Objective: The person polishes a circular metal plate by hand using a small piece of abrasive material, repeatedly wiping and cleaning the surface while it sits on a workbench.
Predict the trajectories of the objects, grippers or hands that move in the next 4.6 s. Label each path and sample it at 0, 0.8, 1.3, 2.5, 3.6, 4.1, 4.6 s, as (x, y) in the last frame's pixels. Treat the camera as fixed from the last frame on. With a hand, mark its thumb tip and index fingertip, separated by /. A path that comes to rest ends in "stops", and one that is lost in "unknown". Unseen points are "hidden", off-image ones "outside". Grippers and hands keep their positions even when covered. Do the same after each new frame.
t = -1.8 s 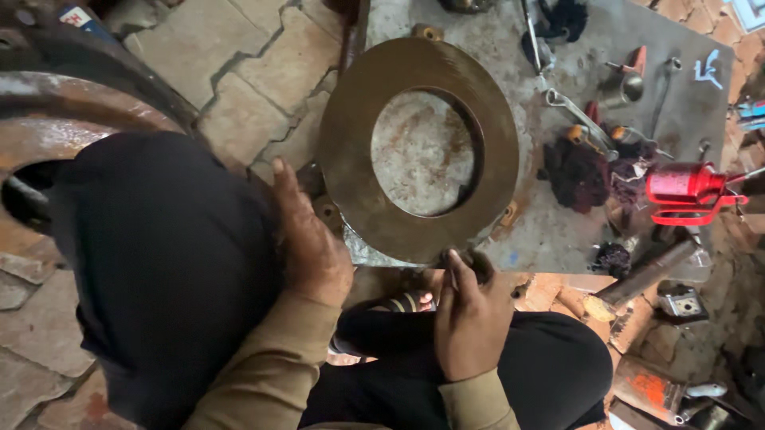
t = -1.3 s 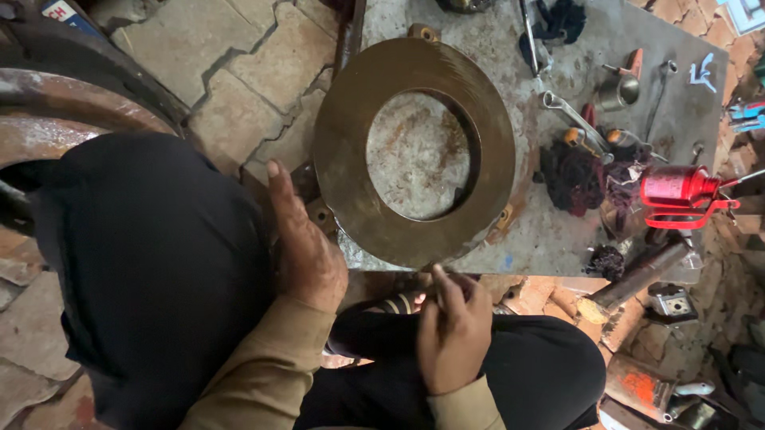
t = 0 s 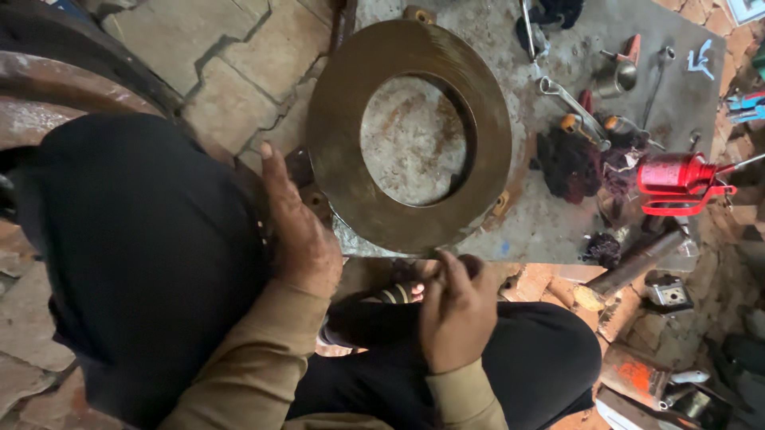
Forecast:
small piece of sandpaper: (438, 265) (422, 262) (480, 247) (483, 249) (471, 261) (492, 191) (493, 200)
left hand: (263, 160)/(289, 137) (273, 163)/(291, 141) (272, 163)/(287, 137) (271, 171)/(305, 147) (275, 175)/(304, 144) (276, 161)/(309, 140) (283, 167)/(322, 142)
right hand: (437, 279)/(442, 249) (410, 282)/(410, 252) (479, 253)/(482, 225) (461, 267)/(474, 235) (447, 279)/(466, 250) (467, 219)/(493, 188) (448, 218)/(505, 194)

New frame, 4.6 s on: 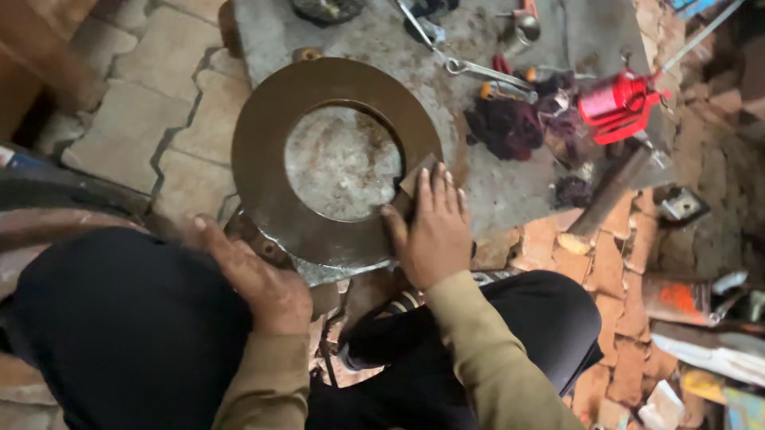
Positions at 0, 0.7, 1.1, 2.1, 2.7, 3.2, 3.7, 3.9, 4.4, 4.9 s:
small piece of sandpaper: (418, 178) (421, 196) (433, 198) (444, 214) (442, 219) (448, 211) (435, 237) (439, 229) (418, 264) (422, 232)
left hand: (202, 225)/(241, 190) (265, 231)/(205, 208) (205, 227)/(226, 197) (266, 245)/(215, 211) (210, 231)/(215, 198) (235, 236)/(204, 210) (250, 234)/(204, 200) (236, 232)/(207, 206) (193, 220)/(225, 198) (191, 224)/(230, 191)
right hand: (385, 209)/(427, 168) (384, 240)/(429, 190) (390, 243)/(436, 199) (449, 234)/(441, 203) (446, 231)/(439, 205) (452, 226)/(443, 199) (424, 255)/(421, 208) (429, 249)/(434, 196) (407, 288)/(403, 228) (427, 258)/(424, 214)

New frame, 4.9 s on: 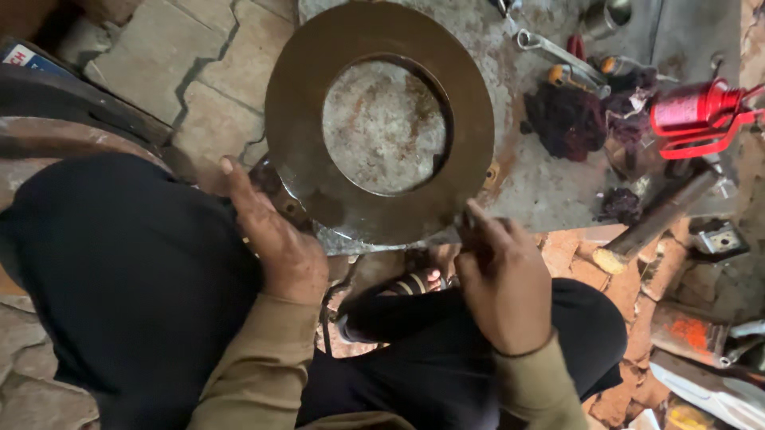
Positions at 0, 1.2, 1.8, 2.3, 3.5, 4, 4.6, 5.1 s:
small piece of sandpaper: (466, 225) (450, 139) (290, 37) (248, 80) (438, 56) (444, 87) (428, 76) (487, 119)
left hand: (225, 170)/(269, 140) (37, 76)/(77, 40) outside outside outside outside outside (196, 19)/(189, 15)
right hand: (466, 254)/(473, 205) (438, 163)/(463, 123) (295, 74)/(296, 27) (271, 138)/(246, 89) (440, 87)/(439, 39) (451, 126)/(448, 81) (440, 112)/(434, 67) (487, 144)/(490, 104)

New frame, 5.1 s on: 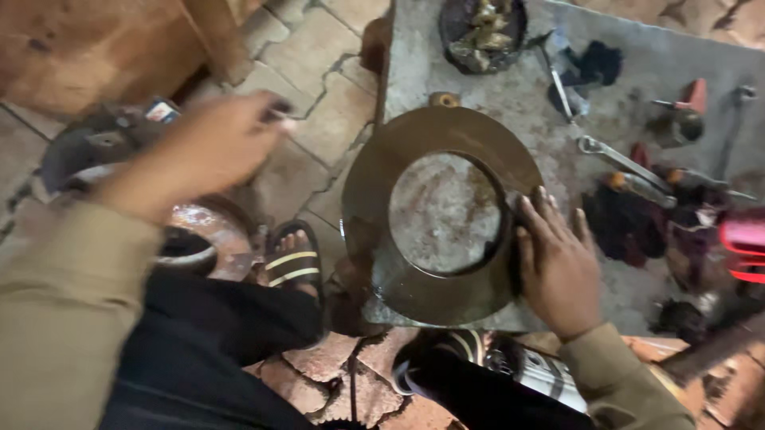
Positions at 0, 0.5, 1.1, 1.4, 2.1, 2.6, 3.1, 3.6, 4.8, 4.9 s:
small piece of sandpaper: (521, 210) (459, 265) (373, 289) (340, 201) (346, 166) (490, 149) (395, 120) (411, 123) (405, 97) (384, 119)
left hand: (288, 127)/(281, 120) (357, 119)/(343, 126) (349, 138)/(345, 145) (330, 142)/(322, 148) (296, 141)/(293, 139) (298, 137)/(294, 136) (322, 127)/(318, 123) (285, 108)/(282, 107) stops
right hand: (521, 233)/(524, 197) (468, 292)/(473, 256) (385, 321)/(377, 277) (367, 235)/(356, 192) (386, 189)/(371, 152) (485, 182)/(492, 141) (420, 150)/(419, 112) (418, 162)/(409, 124) (394, 149)/(385, 111) (392, 163)/(385, 123)

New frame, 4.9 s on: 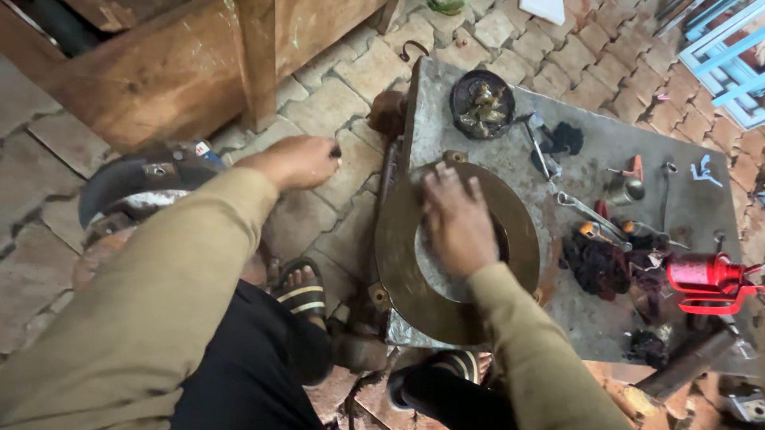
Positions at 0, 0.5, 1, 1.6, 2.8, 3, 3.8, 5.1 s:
small piece of sandpaper: (427, 177) (378, 235) (377, 207) (396, 315) (470, 184) (525, 224) (403, 195) (482, 179)
left hand: (338, 162)/(332, 157) (340, 160)/(332, 155) (350, 153)/(341, 147) (356, 160)/(340, 151) (357, 169)/(347, 160) (349, 163)/(344, 149) (344, 157)/(339, 145) (353, 161)/(344, 142)
right hand: (430, 211)/(427, 180) (401, 270)/(391, 235) (393, 246)/(384, 211) (419, 344)/(418, 303) (475, 210)/(488, 185) (509, 237)/(524, 211) (427, 222)/(423, 189) (464, 193)/(467, 167)

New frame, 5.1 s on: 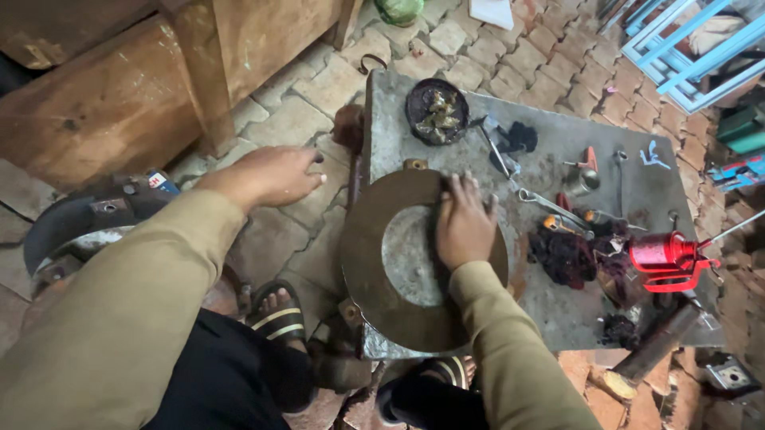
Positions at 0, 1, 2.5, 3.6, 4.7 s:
small piece of sandpaper: (449, 185) (355, 230) (408, 189) (432, 179) (470, 198)
left hand: (321, 178)/(312, 160) (319, 176)/(306, 160) (316, 167)/(303, 151) (310, 166)/(299, 153) (307, 172)/(298, 157)
right hand: (434, 200)/(435, 175) (374, 255)/(362, 220) (408, 215)/(405, 186) (426, 207)/(419, 181) (462, 223)/(472, 194)

